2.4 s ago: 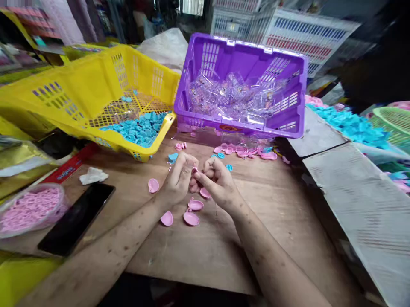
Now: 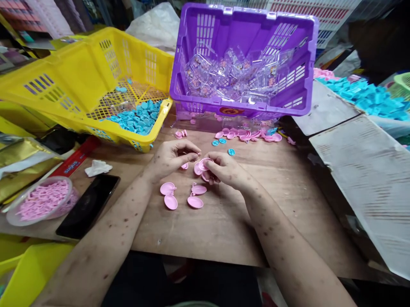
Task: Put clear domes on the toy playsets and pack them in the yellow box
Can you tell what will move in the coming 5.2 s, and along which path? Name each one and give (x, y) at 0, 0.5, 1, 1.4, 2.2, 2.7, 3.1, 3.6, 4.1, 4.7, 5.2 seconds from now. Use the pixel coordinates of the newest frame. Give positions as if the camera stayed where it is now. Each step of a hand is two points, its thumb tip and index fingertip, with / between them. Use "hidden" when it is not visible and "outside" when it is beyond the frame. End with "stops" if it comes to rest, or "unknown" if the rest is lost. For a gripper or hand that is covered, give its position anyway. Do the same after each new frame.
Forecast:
small pink oval shell piece: (204, 164) (207, 161) (204, 160) (204, 156) (212, 190) stops
small pink oval shell piece: hidden hidden hidden hidden hidden hidden (246, 145) (204, 151) (201, 154) (201, 156) (199, 156)
left hand: (202, 156)/(200, 153) (203, 160)/(203, 160) (203, 158)/(202, 157) (197, 154)/(199, 153) (173, 157)/(174, 160) (180, 149)/(182, 150) (186, 147)/(190, 144) (194, 146)/(196, 142) (198, 152)/(200, 149) stops
right hand: (201, 164)/(204, 170) (203, 164)/(204, 169) (199, 156)/(201, 163) (201, 145)/(200, 159) (229, 144)/(223, 145) (240, 150)/(239, 143) (242, 147)/(244, 143) (207, 156)/(203, 156) (204, 159)/(198, 161) stops

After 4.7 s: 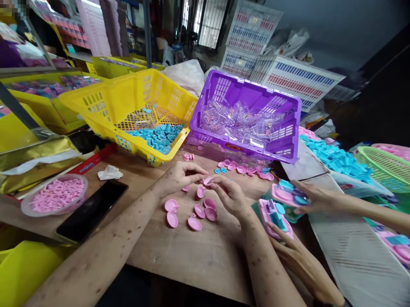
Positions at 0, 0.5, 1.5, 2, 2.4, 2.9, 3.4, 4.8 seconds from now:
small pink oval shell piece: (208, 181) (206, 181) (207, 181) (185, 186) (185, 186) (185, 186) hidden hidden
small pink oval shell piece: hidden hidden hidden hidden (221, 164) (218, 186) outside outside
left hand: (207, 178)/(209, 176) (206, 179)/(208, 177) (203, 182)/(205, 184) (175, 178)/(177, 177) (179, 173)/(184, 173) (198, 175)/(202, 174) outside/(245, 300) outside
right hand: (210, 184)/(205, 186) (210, 183)/(204, 185) (206, 179)/(203, 186) (215, 175)/(214, 187) (212, 161)/(215, 163) (209, 184)/(214, 187) outside outside

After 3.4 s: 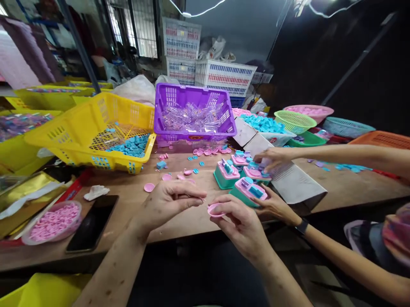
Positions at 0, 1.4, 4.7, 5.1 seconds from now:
pink and teal toy playset: (227, 174) (227, 174) (230, 172) (183, 201)
small pink oval shell piece: (216, 210) (213, 238) hidden hidden
left hand: (203, 202)/(206, 197) (210, 235)/(207, 235) (234, 183)/(225, 156) (187, 216)/(173, 176)
right hand: (211, 216)/(209, 215) (211, 247)/(210, 247) (375, 141)/(356, 141) (241, 199)/(241, 186)

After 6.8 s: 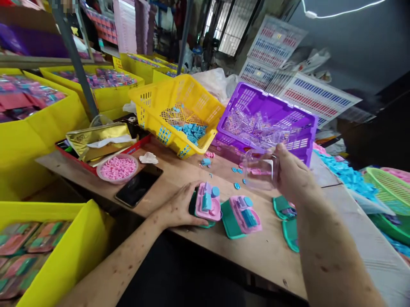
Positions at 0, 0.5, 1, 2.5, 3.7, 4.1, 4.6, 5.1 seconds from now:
pink and teal toy playset: (206, 205) (206, 207) (202, 204) (203, 203) (203, 204) (203, 205) (204, 206) (196, 201)
clear plastic dome: (260, 169) (207, 197) (204, 200) (194, 195) (197, 198) (199, 200) (191, 202) (194, 196)
left hand: (207, 228)/(204, 184) (210, 225)/(207, 185) (209, 227)/(205, 184) (211, 227)/(205, 187) (209, 225)/(203, 192) (209, 227)/(204, 192) (212, 230)/(205, 187) (211, 230)/(203, 182)
right hand: (269, 144)/(266, 163) (205, 178)/(203, 173) (204, 190)/(203, 177) (198, 194)/(198, 179) (200, 197)/(201, 180) (201, 195)/(200, 181) (193, 176)/(194, 174) (203, 174)/(199, 170)

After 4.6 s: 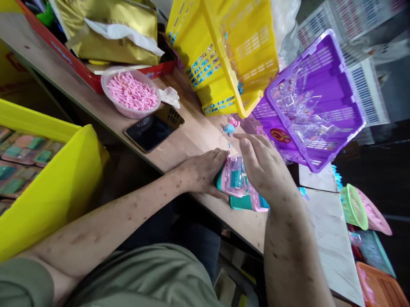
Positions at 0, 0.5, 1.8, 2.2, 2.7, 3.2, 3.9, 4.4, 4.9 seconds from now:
pink and teal toy playset: (233, 178) (230, 172) (240, 176) (231, 170) (214, 168) (208, 143) stops
pink and teal toy playset: (249, 201) (249, 201) (249, 201) (249, 201) (260, 199) (244, 186) (239, 184) (239, 183) (244, 181)
clear plastic dome: (240, 175) (236, 167) (249, 175) (237, 162) (222, 161) (215, 134) stops
clear plastic dome: hidden hidden hidden hidden hidden hidden hidden (339, 127) (286, 180)
left hand: (226, 200)/(231, 158) (232, 202)/(233, 152) (227, 197)/(239, 154) (235, 166)/(235, 115) (241, 156)/(239, 144) (234, 196)/(258, 159) (222, 188)/(246, 164) (221, 190)/(240, 156) (233, 199)/(238, 156)
right hand: (241, 143)/(231, 139) (245, 144)/(237, 137) (257, 145)/(247, 138) (312, 203)/(292, 188) (244, 202)/(271, 188) (267, 195)/(265, 184) (296, 134)/(299, 135) (323, 122)/(347, 117) (271, 192)/(286, 151)

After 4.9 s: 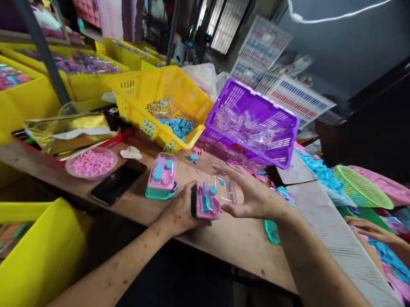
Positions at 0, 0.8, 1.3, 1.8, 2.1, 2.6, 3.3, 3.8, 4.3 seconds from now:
pink and teal toy playset: (206, 201) (209, 201) (210, 201) (212, 200) (214, 202) (214, 201) (211, 196) (198, 191) (175, 180)
pink and teal toy playset: (273, 231) (273, 231) (273, 231) (273, 231) (273, 231) (273, 231) (273, 231) (273, 231) (300, 232)
clear plastic dome: (224, 189) (221, 197) (220, 197) (220, 196) (223, 198) (221, 197) (217, 193) (199, 185) (174, 170)
left hand: (207, 224)/(197, 180) (210, 228)/(199, 181) (212, 227)/(199, 181) (209, 223)/(200, 185) (210, 224)/(200, 186) (210, 225)/(201, 187) (209, 218)/(194, 176) (199, 207)/(206, 179) (188, 186)/(199, 167)
right hand: (220, 204)/(212, 167) (201, 201)/(199, 172) (201, 198)/(194, 176) (198, 198)/(193, 179) (200, 197)/(196, 179) (199, 197)/(195, 180) (211, 189)/(217, 172) (211, 180)/(204, 173) (280, 221)/(282, 213)

